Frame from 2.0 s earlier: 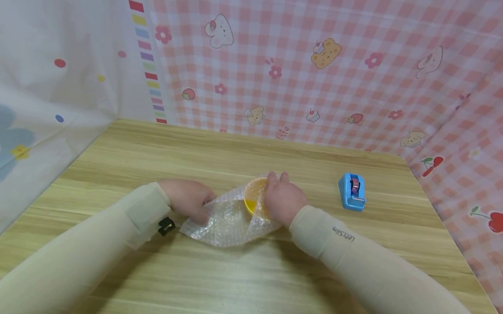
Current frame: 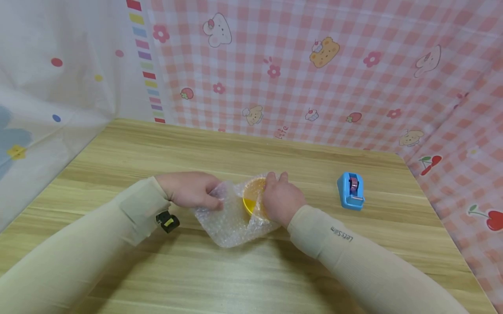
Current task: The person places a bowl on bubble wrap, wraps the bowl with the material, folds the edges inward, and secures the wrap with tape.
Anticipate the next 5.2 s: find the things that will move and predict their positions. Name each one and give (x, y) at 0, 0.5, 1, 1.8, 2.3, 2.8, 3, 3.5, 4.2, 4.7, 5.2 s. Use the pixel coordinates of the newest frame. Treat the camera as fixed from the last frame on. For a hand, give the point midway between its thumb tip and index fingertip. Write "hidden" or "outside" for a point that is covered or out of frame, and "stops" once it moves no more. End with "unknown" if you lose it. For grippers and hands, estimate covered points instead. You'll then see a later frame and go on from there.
clear bubble wrap sheet: (238, 214) (243, 213) (246, 212) (252, 212) (253, 212) (253, 213) (253, 213) (254, 212) (257, 211) stops
left hand: (225, 205) (231, 200) (240, 194) (250, 192) (246, 191) (251, 206) (253, 208) (256, 204) (259, 192) (260, 192) (265, 193)
right hand: (270, 181) (270, 182) (269, 183) (269, 184) (269, 184) (270, 193) (269, 195) (269, 195) (268, 182) (269, 197) (268, 197)

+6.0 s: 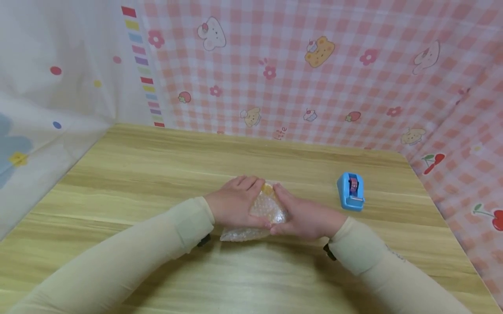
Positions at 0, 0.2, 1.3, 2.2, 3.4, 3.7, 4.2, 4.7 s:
right hand: (269, 202) (280, 194) (353, 191) (349, 195) (352, 194) (353, 193) (350, 191) (348, 190)

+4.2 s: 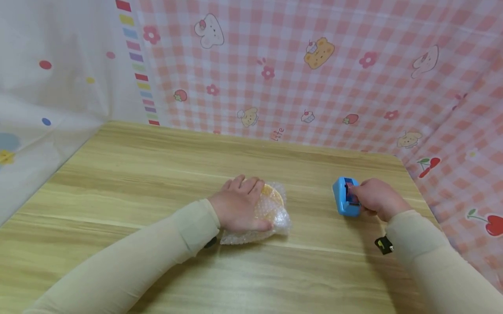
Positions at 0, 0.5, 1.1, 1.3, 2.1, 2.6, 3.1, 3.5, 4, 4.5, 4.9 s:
right hand: (347, 194) (345, 192) (342, 193) (342, 193) (342, 194) (342, 197) (342, 202) (340, 200) (344, 201) (351, 211) (347, 216)

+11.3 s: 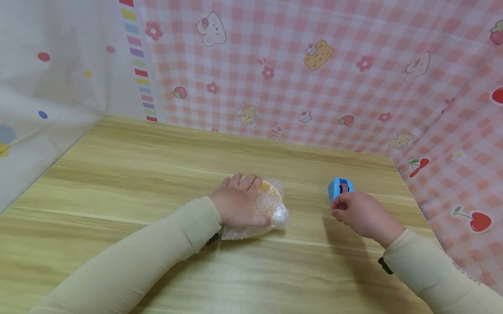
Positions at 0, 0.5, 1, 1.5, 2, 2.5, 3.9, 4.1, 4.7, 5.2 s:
strip of clear tape: (334, 207) (328, 201) (309, 188) (282, 186) (271, 187) (270, 189) (271, 195) (272, 195) hidden hidden
right hand: (327, 211) (317, 204) (304, 189) (281, 186) (271, 186) (270, 188) (270, 198) stops

